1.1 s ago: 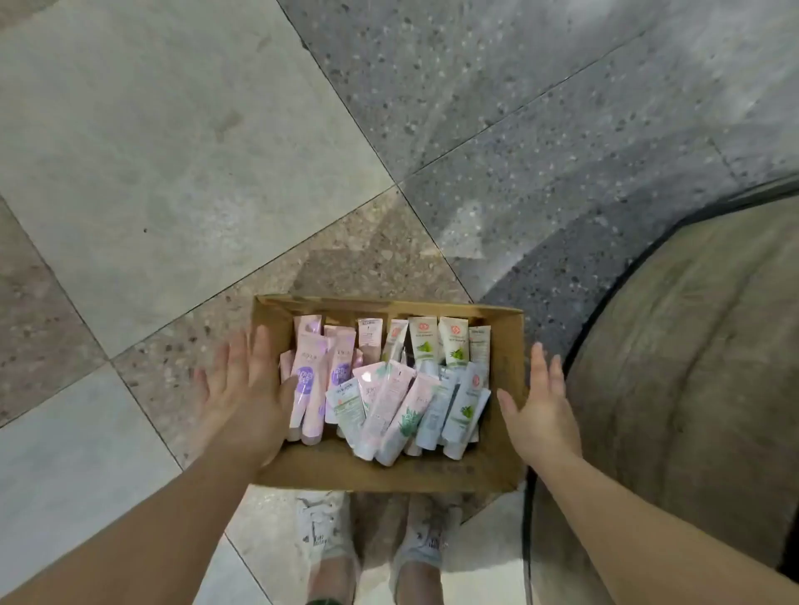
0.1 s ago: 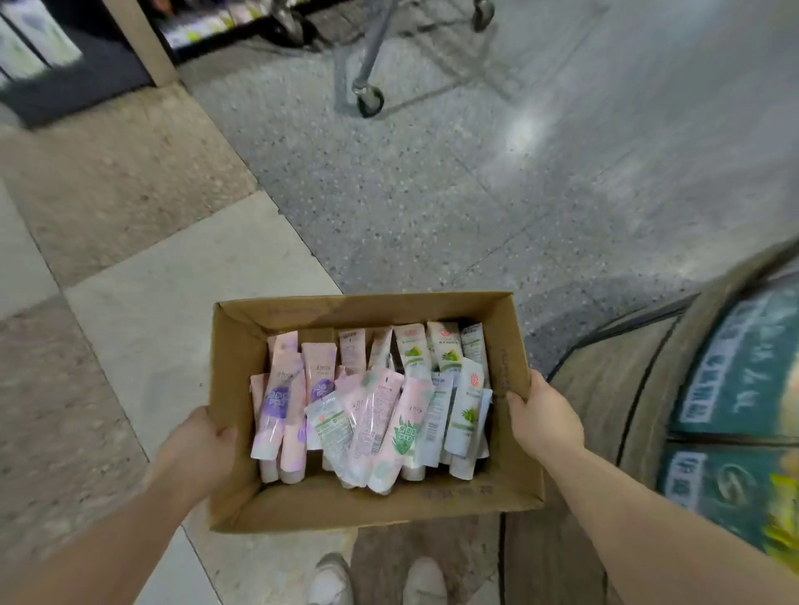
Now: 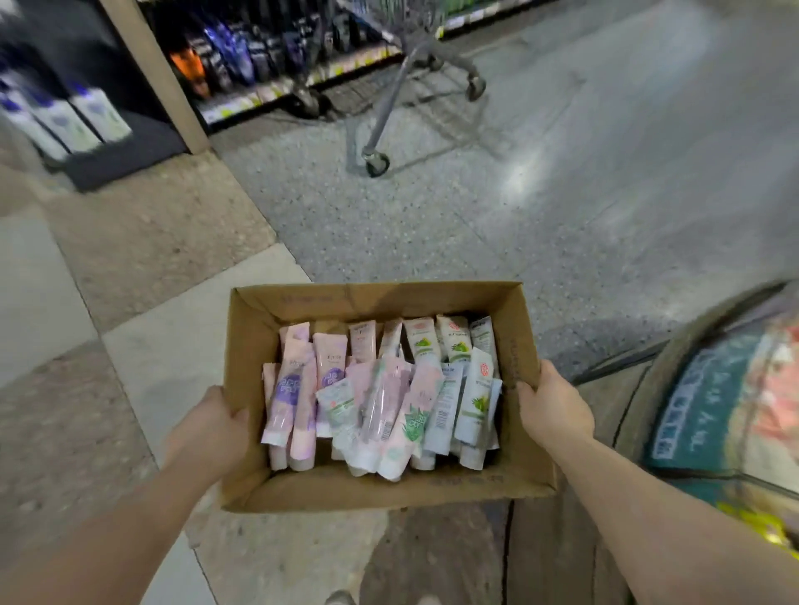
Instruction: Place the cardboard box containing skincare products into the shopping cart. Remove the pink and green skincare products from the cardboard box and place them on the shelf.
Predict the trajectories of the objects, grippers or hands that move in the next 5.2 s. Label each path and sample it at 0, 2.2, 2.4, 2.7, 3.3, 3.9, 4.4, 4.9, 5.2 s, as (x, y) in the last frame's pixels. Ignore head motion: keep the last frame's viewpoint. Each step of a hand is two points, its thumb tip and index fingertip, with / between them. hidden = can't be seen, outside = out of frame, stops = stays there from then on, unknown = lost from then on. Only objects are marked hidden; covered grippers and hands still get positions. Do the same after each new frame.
cardboard box of skincare tubes: (385, 397) outside outside outside outside outside stops
pink and green aloe tube: (378, 414) (378, 414) (378, 414) (378, 414) (378, 414) outside outside outside outside
pink and green aloe tube: (412, 420) (412, 420) (412, 420) (412, 420) (412, 420) outside outside outside outside
right hand: (521, 376)/(526, 370) outside outside outside outside outside outside outside outside

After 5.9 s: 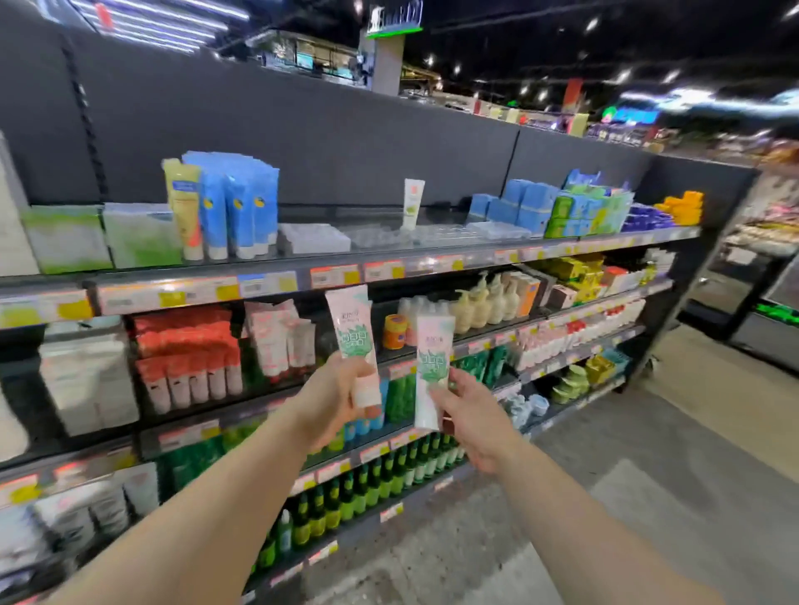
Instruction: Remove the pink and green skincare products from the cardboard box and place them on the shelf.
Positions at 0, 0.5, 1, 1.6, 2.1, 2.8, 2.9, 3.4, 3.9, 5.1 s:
pink and green aloe tube: (355, 346) (481, 251) (495, 199) (496, 197) (516, 198) (508, 209) stops
pink and green aloe tube: (432, 369) (534, 278) (560, 194) (526, 202) stops
left hand: (370, 371)/(372, 358) (493, 274)/(486, 262) (502, 218)/(497, 206) (502, 214)/(491, 201) (520, 213)/(515, 202) (516, 226)/(508, 212) (517, 225)/(508, 213) (516, 209)/(498, 196) (352, 311)/(297, 297) outside
right hand: (428, 387)/(421, 376) (522, 297)/(516, 295) (544, 209)/(545, 204) (520, 216)/(518, 206) (519, 223)/(517, 217) (520, 224)/(522, 220) (520, 224)/(523, 220) (539, 208)/(537, 197) (365, 302)/(344, 274) outside

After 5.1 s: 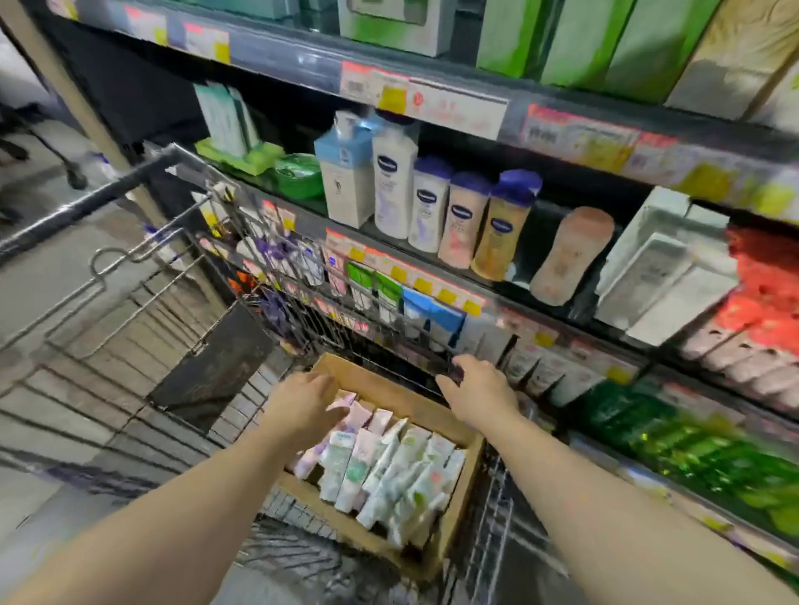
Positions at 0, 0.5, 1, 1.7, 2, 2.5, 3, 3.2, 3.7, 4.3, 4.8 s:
pink and green aloe tube: (358, 469) (358, 469) (357, 461) (476, 461) (469, 472) (478, 460) outside hidden hidden hidden hidden
white tube with green leaf print: (418, 496) (418, 496) (418, 496) (418, 496) (418, 496) (403, 455) outside outside hidden hidden hidden
left hand: (349, 403)/(333, 380) (320, 424)/(310, 414) (312, 440)/(307, 429) (377, 472)/(368, 471) (396, 521)/(390, 491) (393, 498)/(406, 491) outside unknown
right hand: (438, 371)/(452, 357) (349, 467)/(374, 457) (347, 474)/(367, 470) (452, 460)/(464, 463) (447, 471)/(461, 472) (461, 458)/(472, 458) outside unknown

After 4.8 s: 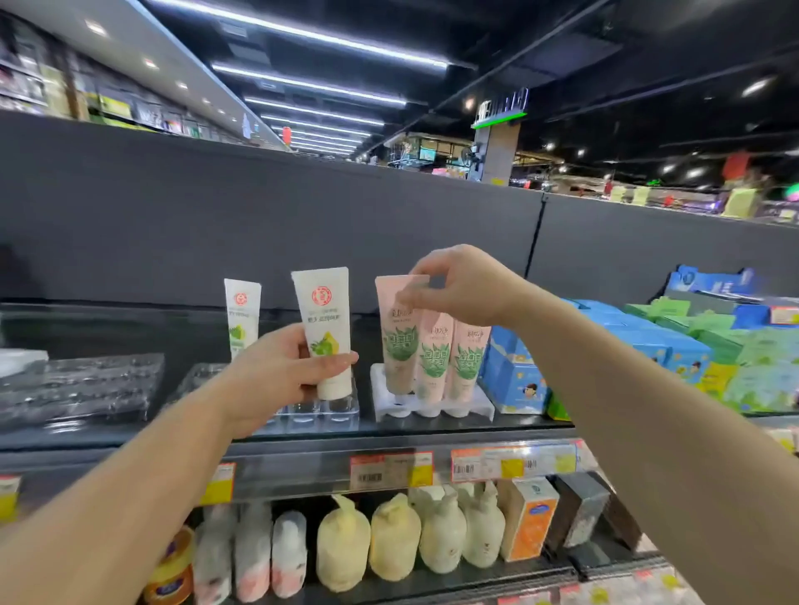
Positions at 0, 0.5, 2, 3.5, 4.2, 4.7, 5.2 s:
pink and green aloe tube: (401, 334) (401, 342) (403, 351) (411, 345) stops
white tube with green leaf print: (325, 332) (336, 342) (340, 332) (266, 302) (228, 314) (203, 334) (204, 333)
left hand: (355, 362)/(352, 337) (363, 366)/(359, 348) (362, 353)/(358, 333) (222, 375)/(216, 346) (189, 418)/(206, 373) (190, 420)/(206, 384) (189, 416)/(196, 390)
right hand: (397, 293)/(402, 297) (405, 292)/(406, 299) (410, 298)/(403, 307) (249, 321)/(256, 310) (216, 329)/(229, 316) (197, 347)/(213, 327) (200, 348)/(221, 329)

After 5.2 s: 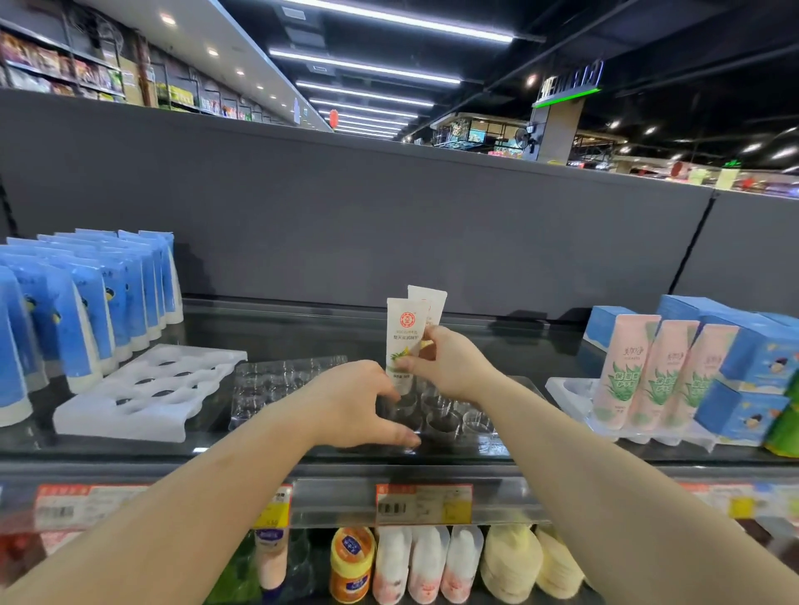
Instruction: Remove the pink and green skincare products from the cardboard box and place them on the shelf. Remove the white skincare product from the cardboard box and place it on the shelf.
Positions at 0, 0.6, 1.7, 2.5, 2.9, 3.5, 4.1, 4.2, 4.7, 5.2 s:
white tube with green leaf print: hidden hidden hidden hidden outside outside outside outside outside (365, 352)
white tube with green leaf print: hidden hidden hidden hidden outside outside outside outside outside (509, 412)
left hand: (420, 432)/(400, 400) (286, 491)/(269, 451) unknown
right hand: (397, 357)/(406, 337) (337, 455)/(337, 438) unknown

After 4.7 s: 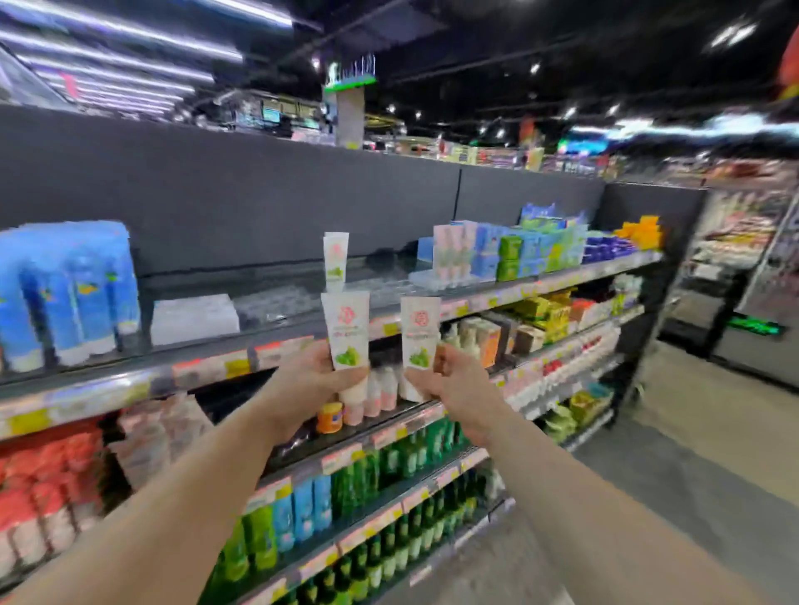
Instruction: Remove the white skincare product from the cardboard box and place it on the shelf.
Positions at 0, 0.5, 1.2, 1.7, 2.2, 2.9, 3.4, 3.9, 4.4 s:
white tube with green leaf print: (348, 344) (340, 252) (324, 260) (333, 260) (344, 266) (367, 254) stops
white tube with green leaf print: (418, 346) (408, 262) (358, 256) (357, 258) (359, 259) (378, 249) (375, 255) (372, 260) (389, 248)
left hand: (370, 376)/(372, 380) (357, 268)/(354, 256) (343, 272)/(339, 261) (350, 271)/(344, 259) (359, 276)/(350, 264) (371, 288)/(359, 281) (370, 288)/(353, 280) (369, 290)/(355, 285) (347, 283)/(328, 280)
right hand: (405, 375)/(410, 360) (395, 277)/(402, 271) (351, 273)/(350, 261) (351, 272)/(347, 267) (353, 268)/(356, 267) (369, 257)/(370, 255) (366, 266)/(364, 258) (365, 272)/(363, 268) (369, 267)/(370, 257)

